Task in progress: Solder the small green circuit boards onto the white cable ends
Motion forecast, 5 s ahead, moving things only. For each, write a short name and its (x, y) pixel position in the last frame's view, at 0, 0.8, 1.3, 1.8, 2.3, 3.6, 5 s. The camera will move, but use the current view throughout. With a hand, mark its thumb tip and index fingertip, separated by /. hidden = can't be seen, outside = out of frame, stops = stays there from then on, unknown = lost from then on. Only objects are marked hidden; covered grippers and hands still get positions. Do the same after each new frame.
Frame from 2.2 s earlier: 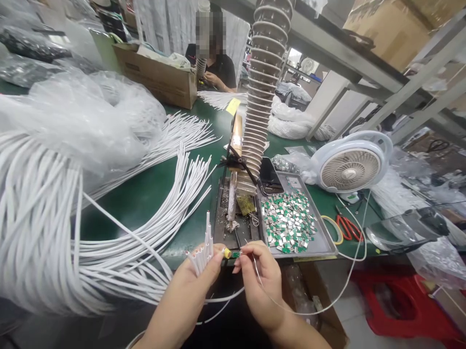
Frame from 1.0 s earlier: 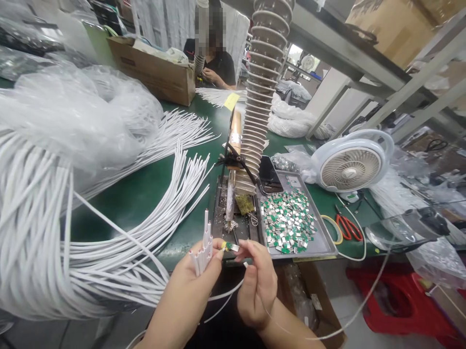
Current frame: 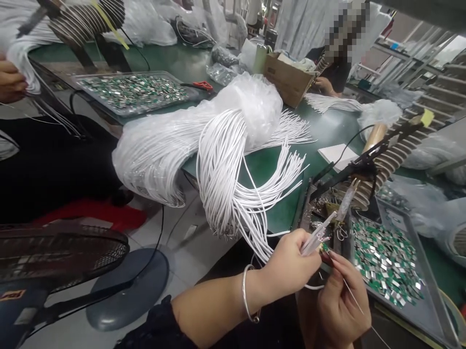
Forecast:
bunch of white cables: (313, 241) (304, 234) (303, 230) (300, 228) (304, 224) stops
solder wire: (360, 309) (372, 302) (379, 304) (374, 302) (377, 299) stops
small green circuit board: (326, 250) (326, 238) (329, 235) (326, 235) (330, 231) (333, 228) (333, 227)
left hand: (321, 254)/(316, 252) (319, 236)/(318, 239) (319, 232)/(317, 229) (317, 233)/(313, 231) (325, 229)/(316, 227) (327, 227)/(319, 224) (329, 225)/(321, 221)
right hand: (331, 269)/(329, 262) (340, 258)/(333, 248) (344, 255)/(339, 245) (340, 255)/(335, 245) (343, 250)/(337, 240) (345, 246)/(340, 236) (341, 246)/(340, 234)

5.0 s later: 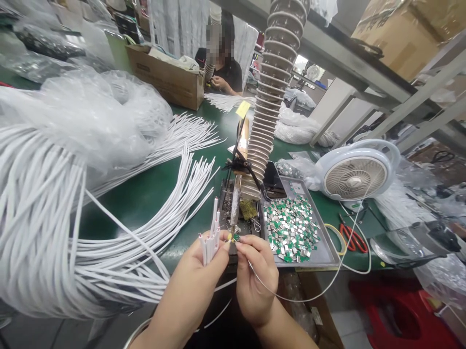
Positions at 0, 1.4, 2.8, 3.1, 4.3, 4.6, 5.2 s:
bunch of white cables: (210, 244) (206, 259) (210, 243) (209, 246) (201, 283) (196, 283) (198, 271)
solder wire: (275, 294) (283, 301) (277, 291) (277, 291) (314, 261) (310, 261) (308, 276)
small green circuit board: (236, 237) (231, 250) (232, 233) (232, 235) (262, 304) (262, 302) (260, 291)
left hand: (232, 237)/(231, 231) (229, 257)/(228, 266) (230, 240)/(229, 245) (229, 244)/(229, 252) (226, 281)/(225, 287) (221, 281)/(227, 285) (217, 269)/(220, 277)
right hand: (245, 254)/(235, 247) (251, 262)/(249, 244) (245, 255)/(235, 246) (246, 258)/(234, 251) (279, 228)/(272, 227) (277, 224)/(271, 229) (281, 224)/(273, 221)

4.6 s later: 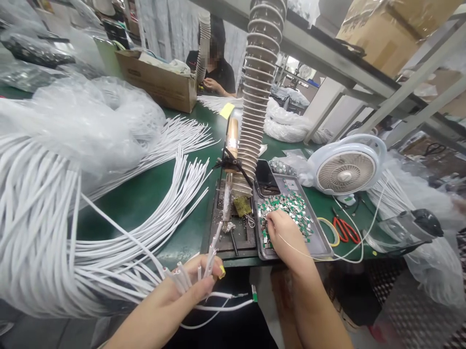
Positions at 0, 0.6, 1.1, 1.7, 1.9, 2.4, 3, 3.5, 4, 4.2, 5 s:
bunch of white cables: (191, 277) (193, 267) (196, 270) (201, 277) (203, 278) (202, 279) (199, 275) (198, 270) (200, 269) (201, 269) (201, 251)
solder wire: (302, 253) (299, 266) (267, 302) (263, 296) (263, 291) (261, 297) (270, 289) (266, 294) (268, 305) (266, 310) (271, 287)
small green circuit board: (254, 292) (253, 282) hidden hidden hidden hidden hidden (242, 297) (242, 299) (242, 300) (244, 280)
small green circuit board: hidden (269, 218) (226, 271) (224, 279) (226, 280) (224, 280) (229, 257) (226, 254) (226, 254) (225, 254) (225, 246)
left hand: (214, 274)/(222, 278) (211, 264)/(215, 271) (217, 263)/(221, 262) (223, 267)/(227, 267) (225, 268)/(225, 277) (222, 268)/(228, 267) (221, 261)/(223, 267) (218, 256)/(223, 260) (222, 255)/(223, 252) (221, 256)/(224, 253) (221, 244)/(220, 243)
right hand: (271, 220)/(265, 225) (274, 219)/(266, 217) (232, 263)/(223, 267) (226, 264)/(220, 274) (225, 261)/(224, 273) (225, 263)/(222, 271) (233, 251)/(232, 256) (231, 249)/(226, 252) (235, 257)/(229, 256) (235, 258)/(227, 260) (243, 261)/(231, 254)

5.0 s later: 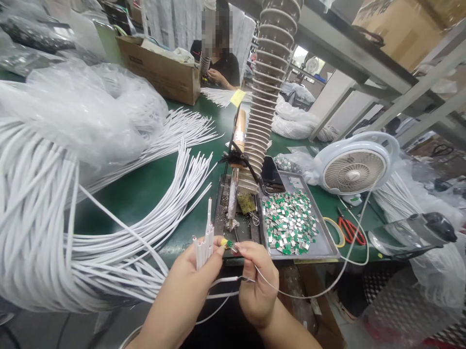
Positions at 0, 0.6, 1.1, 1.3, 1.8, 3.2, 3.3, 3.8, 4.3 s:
bunch of white cables: (204, 248) (208, 237) (208, 234) (207, 233) (207, 234) (208, 232) (208, 231) (208, 239) (207, 246)
solder wire: (280, 291) (276, 280) (276, 279) (277, 278) (276, 279) (276, 279) (276, 278) (281, 281) (272, 296)
small green circuit board: (248, 280) (251, 265) (250, 260) (250, 259) (249, 260) (249, 256) (249, 256) (245, 264) (240, 277)
small green circuit board: (230, 244) (233, 234) (234, 231) (234, 230) (233, 231) (234, 232) (234, 232) (234, 240) (232, 248)
left hand: (226, 242)/(224, 240) (230, 235)/(226, 235) (228, 232)/(227, 232) (229, 233)/(227, 232) (232, 231)/(227, 230) (230, 231)/(228, 231) (229, 232)/(227, 232) (229, 237)/(228, 239) (227, 248)/(224, 257)
right hand: (249, 261)/(237, 253) (244, 250)/(234, 243) (244, 248)/(232, 240) (244, 247)/(232, 239) (242, 248)/(233, 239) (246, 251)/(233, 241) (246, 251)/(233, 241) (251, 252)/(239, 242) (242, 252)/(233, 253)

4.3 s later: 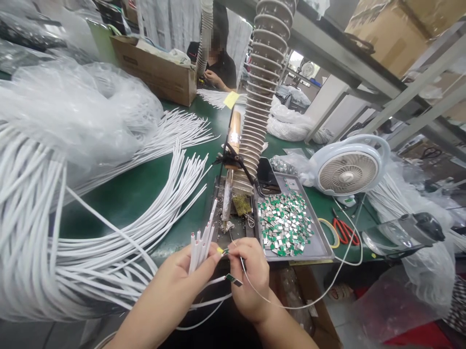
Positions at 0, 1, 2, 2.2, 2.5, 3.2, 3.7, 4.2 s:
bunch of white cables: (200, 249) (202, 240) (199, 231) (199, 231) (199, 233) (192, 271) (207, 287) (191, 287)
solder wire: (266, 299) (274, 271) (269, 269) (269, 269) (269, 271) (292, 301) (295, 301) (294, 289)
small green circuit board: (234, 280) (234, 268) (233, 259) (233, 259) (232, 262) (242, 290) hidden hidden
small green circuit board: (226, 251) (225, 238) (222, 228) (222, 228) (222, 230) (234, 265) (246, 325) (247, 313)
left hand: (221, 251)/(219, 260) (224, 243)/(221, 254) (224, 234)/(221, 244) (223, 234)/(221, 243) (223, 236)/(221, 246) (220, 271)/(228, 273) (227, 284)/(227, 305) (210, 273)/(222, 280)
right hand: (236, 255)/(226, 256) (242, 252)/(230, 251) (238, 246)/(227, 242) (236, 246)/(227, 241) (238, 246)/(226, 244) (257, 278)/(244, 274) (253, 269)/(243, 262) (252, 260)/(247, 271)

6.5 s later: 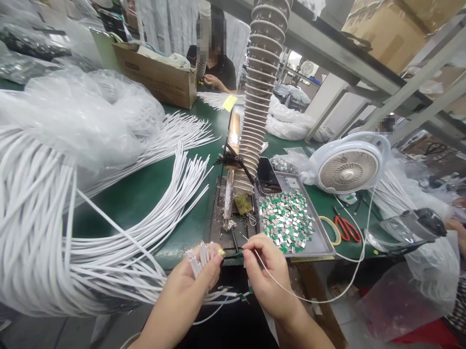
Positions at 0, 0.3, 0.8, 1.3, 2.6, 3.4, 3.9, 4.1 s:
bunch of white cables: (201, 260) (202, 263) (207, 269) (207, 273) (203, 272) (203, 251) (206, 244) (207, 241)
solder wire: (280, 285) (272, 285) (273, 280) (276, 280) (272, 295) (272, 293) (272, 286) (272, 286)
small green circuit board: (239, 253) (226, 263) (229, 267) (231, 265) (228, 258) (228, 245) (230, 238) (230, 236)
left hand: (220, 251)/(219, 270) (221, 256)/(216, 280) (228, 260)/(229, 263) (227, 263)/(228, 266) (225, 259)/(225, 259) (227, 246)/(223, 244) (229, 238)/(226, 240) (227, 233)/(226, 237)
right hand: (247, 251)/(241, 255) (231, 256)/(223, 259) (232, 258)/(229, 265) (234, 255)/(234, 266) (235, 257)/(230, 262) (245, 263)/(233, 256) (244, 256)/(232, 249) (243, 254)/(232, 246)

